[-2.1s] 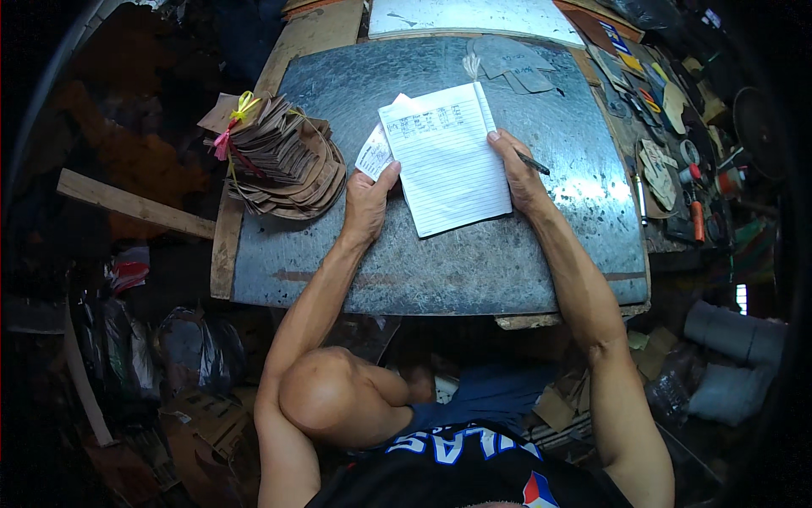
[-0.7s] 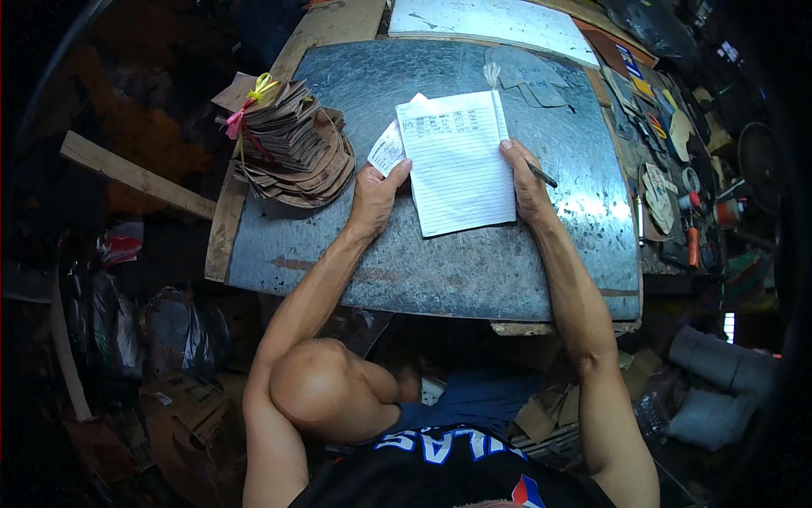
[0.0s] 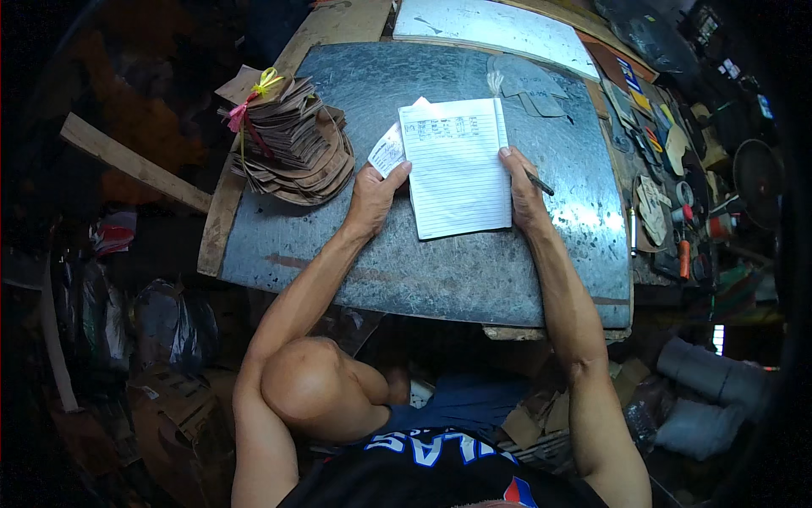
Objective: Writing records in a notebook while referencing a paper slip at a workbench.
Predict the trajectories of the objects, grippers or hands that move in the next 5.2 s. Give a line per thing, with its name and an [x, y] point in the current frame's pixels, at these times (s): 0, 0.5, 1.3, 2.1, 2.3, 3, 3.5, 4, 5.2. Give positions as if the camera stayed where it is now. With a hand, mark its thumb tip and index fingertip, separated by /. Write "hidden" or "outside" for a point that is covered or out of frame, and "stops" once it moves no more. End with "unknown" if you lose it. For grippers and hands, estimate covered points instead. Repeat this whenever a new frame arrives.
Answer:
black pen: [539, 183] [538, 182] [539, 182] [538, 182] [540, 183] [538, 182] [541, 182] [534, 182] [517, 178]
left hand: [408, 165]/[412, 152] [408, 165]/[411, 151] [408, 165]/[411, 150] [408, 165]/[410, 150] [408, 166]/[411, 151] [407, 166]/[410, 151] [408, 165]/[413, 154] [405, 165]/[409, 151] [393, 166]/[396, 155]

